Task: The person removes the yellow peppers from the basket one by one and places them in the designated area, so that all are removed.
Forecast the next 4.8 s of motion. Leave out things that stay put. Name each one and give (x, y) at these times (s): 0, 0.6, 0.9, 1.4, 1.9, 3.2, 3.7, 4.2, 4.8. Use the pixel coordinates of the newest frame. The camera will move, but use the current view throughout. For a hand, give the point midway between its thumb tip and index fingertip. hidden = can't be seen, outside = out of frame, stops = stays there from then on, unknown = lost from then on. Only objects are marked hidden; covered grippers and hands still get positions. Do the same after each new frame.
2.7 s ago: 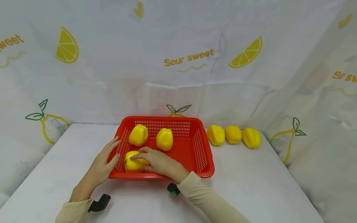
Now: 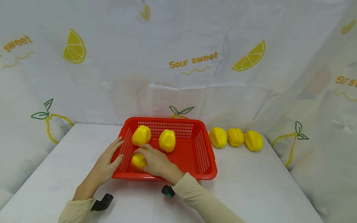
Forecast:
yellow bell pepper: (141, 162) (143, 162) (144, 161) (143, 159) (144, 156) (167, 154) (179, 155) (182, 152) (195, 149)
right hand: (140, 163) (143, 165) (145, 163) (145, 160) (146, 158) (169, 154) (180, 153) (185, 151) (197, 145)

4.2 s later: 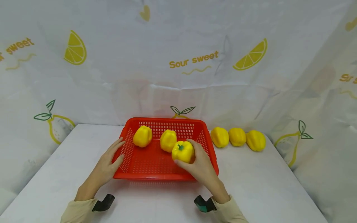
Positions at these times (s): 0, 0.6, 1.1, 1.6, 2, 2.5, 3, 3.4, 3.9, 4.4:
yellow bell pepper: (183, 152) (196, 149) (205, 147) (211, 145) (217, 145) (221, 146) (224, 144) (224, 146) (225, 148) (225, 152)
right hand: (186, 151) (198, 145) (207, 142) (214, 140) (220, 136) (225, 137) (229, 137) (229, 139) (230, 142) (229, 145)

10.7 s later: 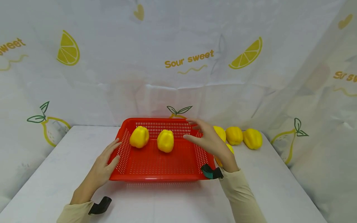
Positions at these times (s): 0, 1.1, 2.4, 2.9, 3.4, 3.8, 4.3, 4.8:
yellow bell pepper: (166, 141) (166, 141) (167, 143) (170, 143) (173, 144) stops
right hand: (189, 129) (168, 133) (169, 141) (171, 142) (172, 143) stops

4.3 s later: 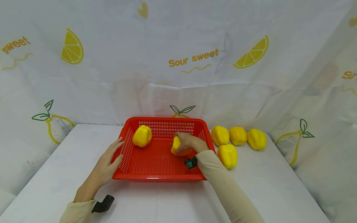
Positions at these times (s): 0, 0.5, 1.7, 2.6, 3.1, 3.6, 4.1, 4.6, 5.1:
yellow bell pepper: (180, 146) (178, 144) (179, 137) (187, 138) (192, 139) (201, 140) (211, 141) (218, 143) (230, 144)
right hand: (178, 145) (177, 145) (178, 137) (187, 137) (193, 137) (201, 137) (211, 137) (219, 138) (232, 138)

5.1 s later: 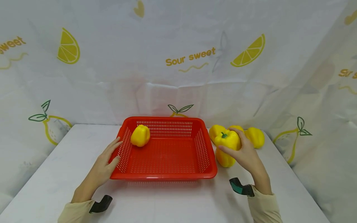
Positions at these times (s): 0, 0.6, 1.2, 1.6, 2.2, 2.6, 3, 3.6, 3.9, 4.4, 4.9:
yellow bell pepper: (228, 142) (238, 143) (246, 144) (247, 146) (247, 149) (246, 151) (245, 152) stops
right hand: (230, 137) (241, 136) (249, 137) (251, 140) (252, 143) (253, 144) (251, 146) (252, 146) (253, 146) (253, 147) (251, 149)

